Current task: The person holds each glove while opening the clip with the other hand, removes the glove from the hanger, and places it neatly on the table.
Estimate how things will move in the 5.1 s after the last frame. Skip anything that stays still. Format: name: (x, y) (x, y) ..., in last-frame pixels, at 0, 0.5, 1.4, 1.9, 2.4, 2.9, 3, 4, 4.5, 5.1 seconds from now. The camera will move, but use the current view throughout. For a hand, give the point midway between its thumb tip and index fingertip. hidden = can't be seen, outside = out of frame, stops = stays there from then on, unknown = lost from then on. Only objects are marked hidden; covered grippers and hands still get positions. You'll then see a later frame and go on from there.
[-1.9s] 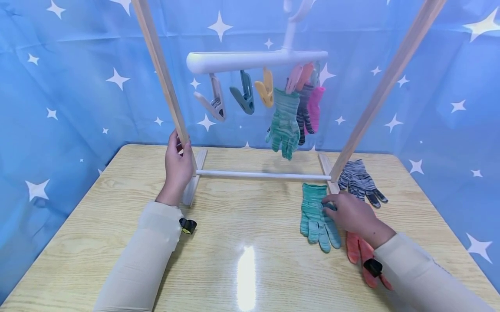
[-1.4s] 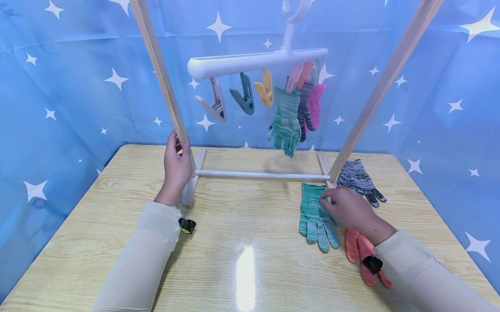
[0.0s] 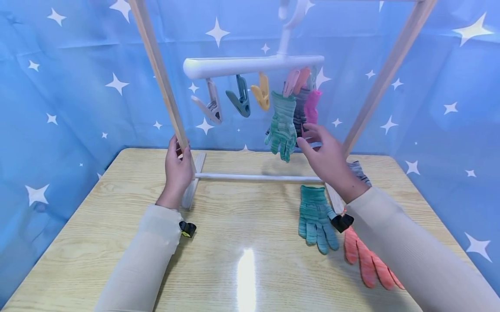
green knit glove: (282, 126) (282, 126) (279, 125) (278, 125) (274, 129) (276, 132) (276, 133) (282, 141) (286, 143) (285, 144)
white clip hanger: (264, 64) (264, 64) (264, 64) (264, 64) (264, 63) (263, 62) (263, 62) (266, 59) (273, 60) (273, 60)
right hand: (306, 130) (297, 122) (289, 124) (288, 126) (288, 134) (287, 141) (287, 141) (291, 152) stops

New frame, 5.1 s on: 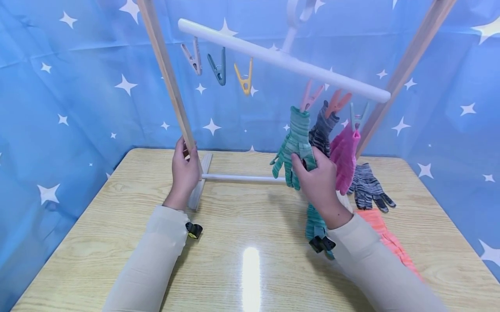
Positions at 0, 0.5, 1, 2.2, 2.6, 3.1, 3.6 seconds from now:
left hand: (197, 140) (198, 141) (192, 138) (272, 107) (287, 96) (306, 88) (320, 84)

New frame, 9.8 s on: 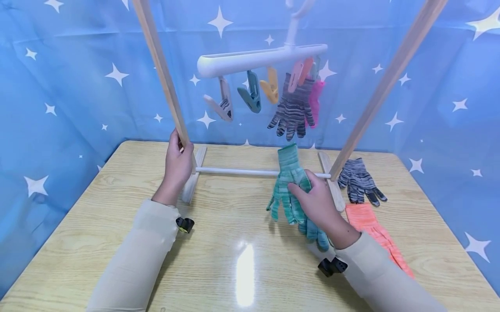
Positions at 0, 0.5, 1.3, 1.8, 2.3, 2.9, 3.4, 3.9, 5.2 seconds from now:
green knit glove: (287, 184) (286, 199) (284, 206) (285, 207) (277, 212) stops
right hand: (294, 178) (294, 186) (300, 195) (301, 196) (294, 209) (296, 210) (301, 206) (306, 199) (324, 177)

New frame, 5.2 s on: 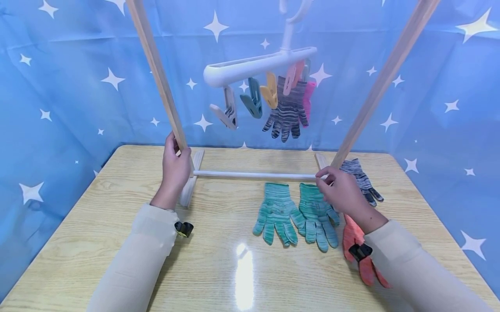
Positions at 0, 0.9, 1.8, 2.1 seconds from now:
right hand: (322, 179) (321, 145) (323, 89) (322, 78)

